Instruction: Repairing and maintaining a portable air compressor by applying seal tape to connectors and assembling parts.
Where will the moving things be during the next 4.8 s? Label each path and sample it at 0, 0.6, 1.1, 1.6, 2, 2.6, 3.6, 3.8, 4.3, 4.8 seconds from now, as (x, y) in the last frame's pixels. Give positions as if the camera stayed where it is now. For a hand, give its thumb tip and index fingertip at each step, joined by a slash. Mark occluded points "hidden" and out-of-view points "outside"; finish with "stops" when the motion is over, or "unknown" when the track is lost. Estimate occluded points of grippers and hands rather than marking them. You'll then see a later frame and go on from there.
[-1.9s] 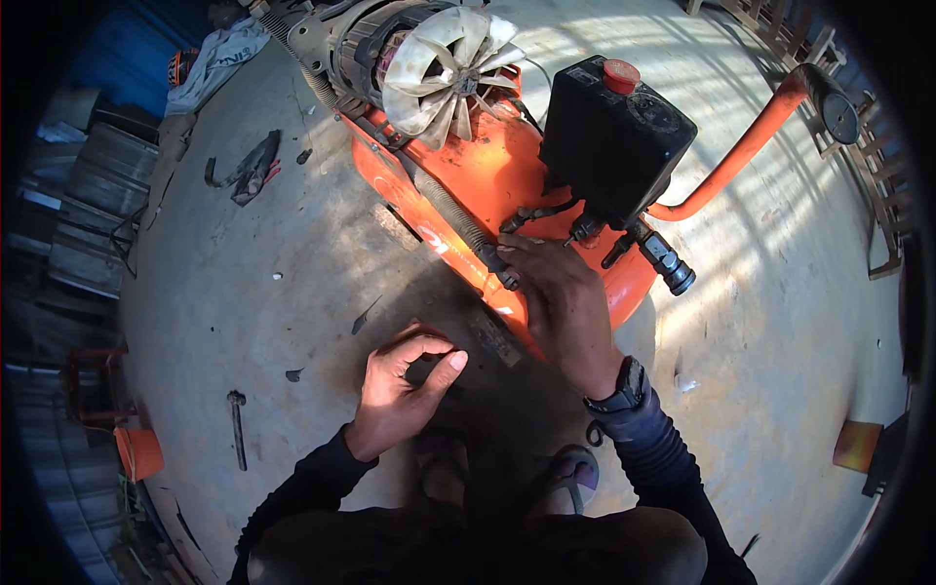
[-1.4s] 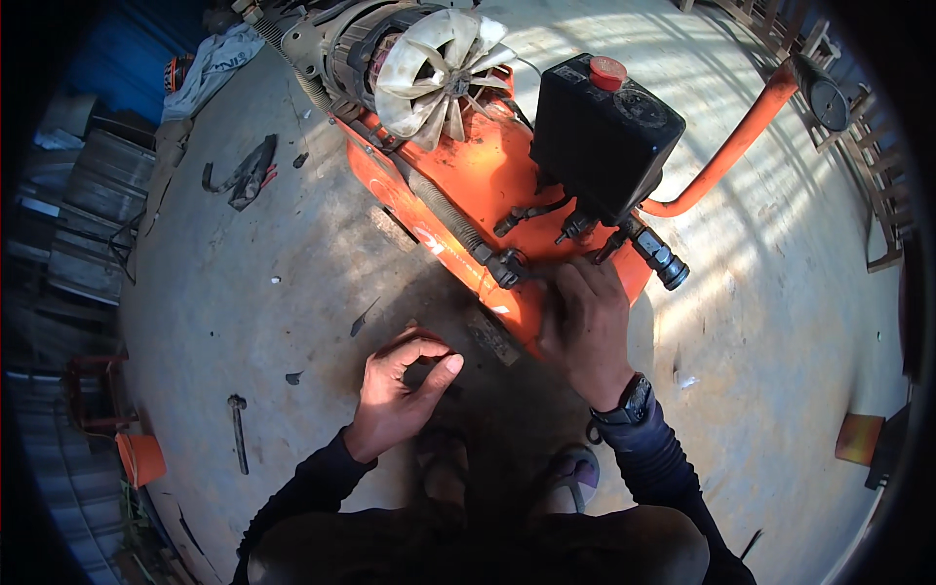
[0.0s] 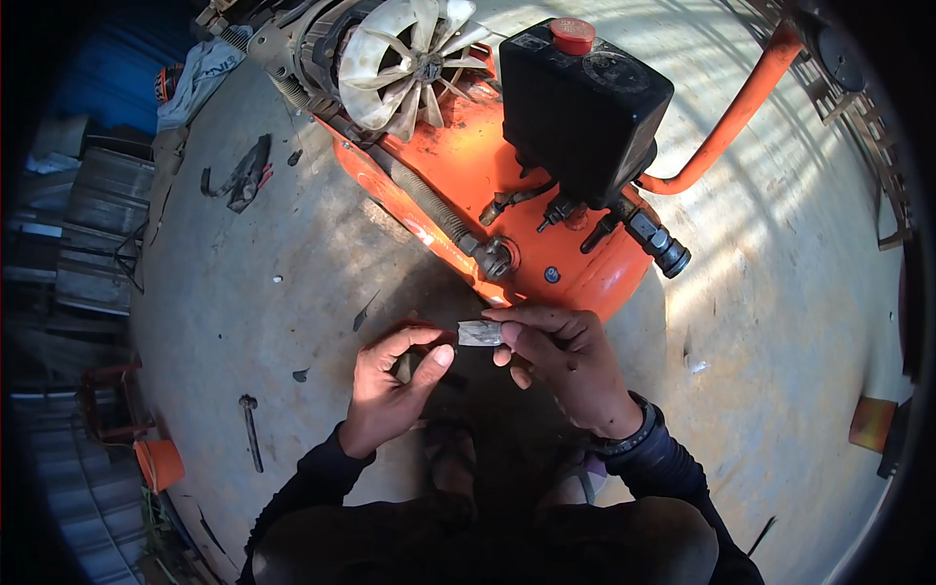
small grey piece of sandpaper: (478, 333) (491, 370) (483, 349) hidden hidden hidden hidden hidden hidden hidden
left hand: (447, 353)/(444, 342) (473, 362)/(476, 346) (471, 354)/(472, 332) (471, 359)/(472, 318) (472, 357)/(472, 316) (459, 358)/(457, 316) (449, 352)/(451, 316) (459, 347)/(462, 310) (454, 348)/(456, 309) (449, 347)/(450, 308)
right hand: (511, 329)/(488, 317) (501, 360)/(481, 356) (500, 347)/(491, 330) (528, 262)/(517, 242) (529, 265)/(515, 240) (516, 262)/(497, 238) (507, 277)/(496, 245) (510, 285)/(491, 255) (522, 268)/(510, 242) (501, 293)/(493, 244)

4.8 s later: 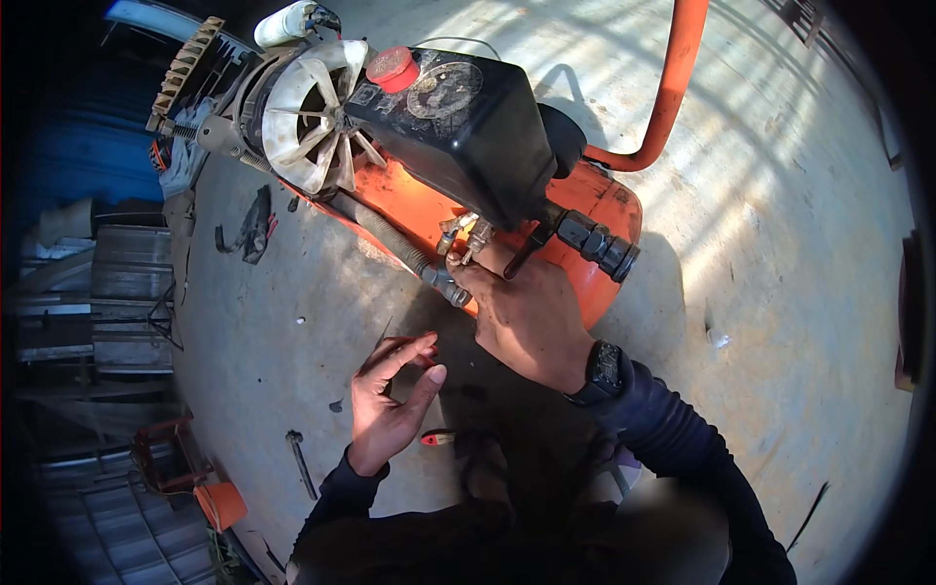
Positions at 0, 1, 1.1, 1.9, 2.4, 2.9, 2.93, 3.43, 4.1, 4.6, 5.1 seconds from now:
left hand: (441, 370)/(435, 334) (434, 381)/(425, 347) (432, 380)/(424, 346) (453, 306)/(446, 268) (463, 308)/(449, 266) (453, 323)/(440, 278) (447, 323)/(435, 278) (476, 320)/(458, 264) (457, 308)/(446, 263) (451, 367)/(444, 326) outside
right hand: (479, 311)/(458, 267) (483, 282)/(453, 255) (482, 286)/(452, 259) (560, 408)/(543, 398) (555, 406)/(542, 396) (553, 411)/(553, 403) (552, 412)/(552, 403) (552, 425)/(549, 417) (572, 419)/(571, 416) (717, 496)/(716, 497) unknown

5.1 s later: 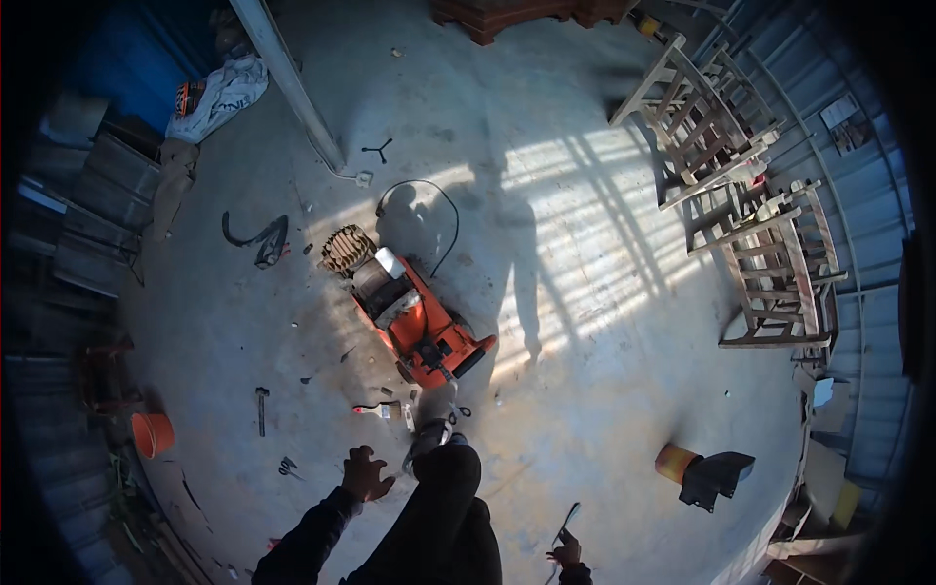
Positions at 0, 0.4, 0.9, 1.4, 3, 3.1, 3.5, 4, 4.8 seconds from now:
black power plug with cord: (380, 209) (380, 209) (380, 209) (381, 208) (367, 191) (358, 168) (368, 188) stops
left hand: (399, 478)/(393, 463) (507, 403)/(497, 395) (546, 287)/(529, 287) (492, 241)/(477, 249) (494, 264)/(484, 277) (489, 272)/(480, 283) (433, 358)/(430, 369) (422, 374)/(421, 380) (421, 364)/(423, 370)
right hand: (561, 547)/(567, 532) (653, 340)/(647, 332) (563, 190)/(558, 192) (378, 206)/(378, 204) (360, 192)/(365, 187) (352, 169)/(356, 160) (368, 191)/(370, 186) (402, 165)/(405, 165) (400, 180)/(403, 179)

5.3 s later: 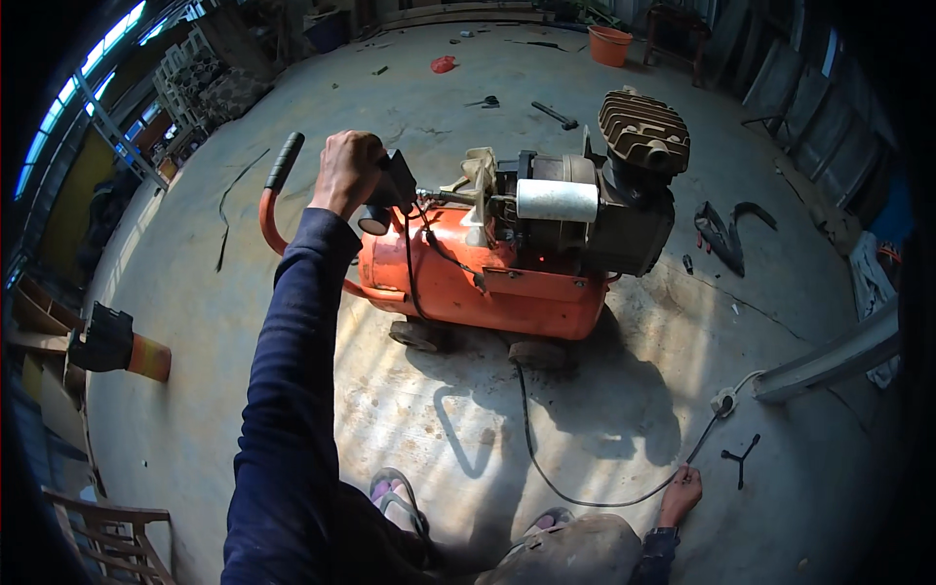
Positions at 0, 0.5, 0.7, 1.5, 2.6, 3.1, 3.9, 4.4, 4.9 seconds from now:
left hand: (375, 151)/(375, 148) (386, 135)/(379, 131) (392, 134)/(380, 133) (403, 143)/(381, 153) stops
right hand: (686, 464)/(681, 472) (562, 465)/(565, 466) (523, 501)/(527, 497) (520, 507)/(524, 504) stops

